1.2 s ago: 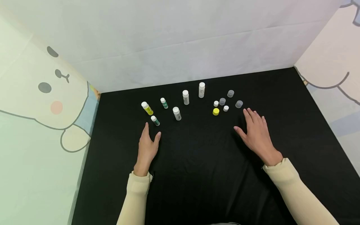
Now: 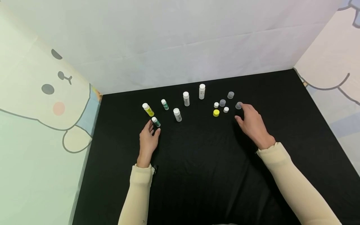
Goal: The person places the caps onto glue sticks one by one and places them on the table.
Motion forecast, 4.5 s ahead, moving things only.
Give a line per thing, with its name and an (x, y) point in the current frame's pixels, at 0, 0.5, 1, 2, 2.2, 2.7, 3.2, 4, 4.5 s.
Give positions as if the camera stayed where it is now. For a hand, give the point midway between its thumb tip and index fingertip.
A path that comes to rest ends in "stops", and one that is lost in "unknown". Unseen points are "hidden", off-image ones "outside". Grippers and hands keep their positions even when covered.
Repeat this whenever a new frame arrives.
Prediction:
green and white glue stick: (156, 122) (156, 122) (156, 122) (157, 122) (157, 122) (157, 123) (158, 123) (163, 124) (168, 124)
left hand: (153, 124) (155, 123) (155, 122) (156, 122) (156, 123) (157, 123) (158, 124) (164, 125) (169, 125)
right hand: (241, 110) (239, 108) (239, 106) (231, 109) (230, 110) (227, 109) (228, 108) (235, 107) (233, 107)

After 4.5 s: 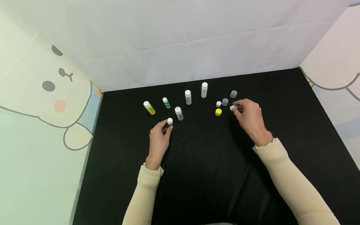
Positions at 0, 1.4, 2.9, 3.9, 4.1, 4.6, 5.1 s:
green and white glue stick: (169, 123) (182, 125) (187, 128) (189, 130) stops
small white cap: (233, 108) (216, 113) (197, 123) (194, 126) stops
left hand: (171, 124) (183, 127) (189, 130) (191, 132) stops
right hand: (236, 107) (218, 113) (198, 124) (194, 127) stops

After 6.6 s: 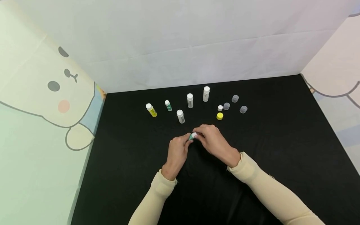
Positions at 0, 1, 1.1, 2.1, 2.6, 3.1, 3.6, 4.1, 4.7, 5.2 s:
green and white glue stick: (191, 137) (184, 135) (184, 135) (170, 136) (165, 138) (163, 140) (161, 141) stops
small white cap: hidden (188, 132) (188, 132) (174, 131) (168, 132) (165, 134) (162, 135) stops
left hand: (193, 140) (187, 136) (186, 136) (173, 136) (168, 141) (162, 146) (162, 144) (161, 146) (161, 146) (160, 143)

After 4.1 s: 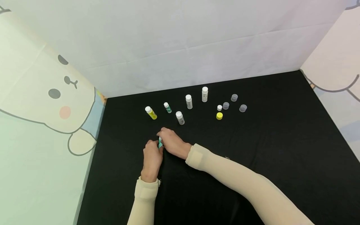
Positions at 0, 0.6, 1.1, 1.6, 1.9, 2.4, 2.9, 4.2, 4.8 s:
left hand: (161, 148) (162, 148) (161, 145) (161, 141) (163, 138) (167, 134) (173, 131) (179, 124) (179, 120)
right hand: (158, 138) (158, 141) (158, 139) (162, 136) (167, 135) (175, 135) (182, 132) (205, 119) (219, 113)

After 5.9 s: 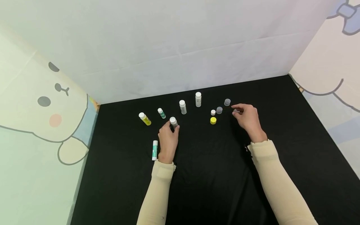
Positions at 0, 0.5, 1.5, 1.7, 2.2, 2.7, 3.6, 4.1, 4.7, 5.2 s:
white glue stick: (174, 123) (174, 123) (175, 123) (175, 124) (176, 126) (179, 128) (182, 131) (183, 132) (185, 133) (186, 134)
translucent plastic cap: (236, 112) (236, 112) (235, 112) (235, 112) (236, 112) (227, 113) (213, 117) (207, 120) (203, 122) (197, 125)
left hand: (176, 125) (177, 124) (177, 125) (177, 125) (178, 126) (180, 128) (184, 132) (185, 133) (186, 134) (188, 135)
right hand: (236, 110) (239, 109) (237, 110) (237, 110) (238, 110) (228, 111) (214, 116) (208, 119) (203, 121) (197, 124)

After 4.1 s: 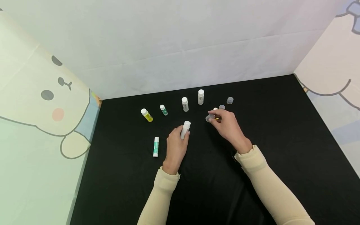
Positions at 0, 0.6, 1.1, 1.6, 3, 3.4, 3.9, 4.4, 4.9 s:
white glue stick: (185, 129) (186, 130) (188, 132) (188, 133) (189, 134) (189, 135) (188, 137) stops
translucent plastic cap: (210, 118) (205, 120) (199, 122) (196, 124) (194, 128) (194, 129) (192, 131) (191, 133) (188, 131)
left hand: (187, 130) (188, 131) (190, 133) (190, 134) (192, 136) (192, 138) (191, 140) (190, 141) (188, 140)
right hand: (210, 117) (206, 119) (200, 121) (197, 123) (192, 129) (192, 129) (192, 132) (191, 133) (187, 131)

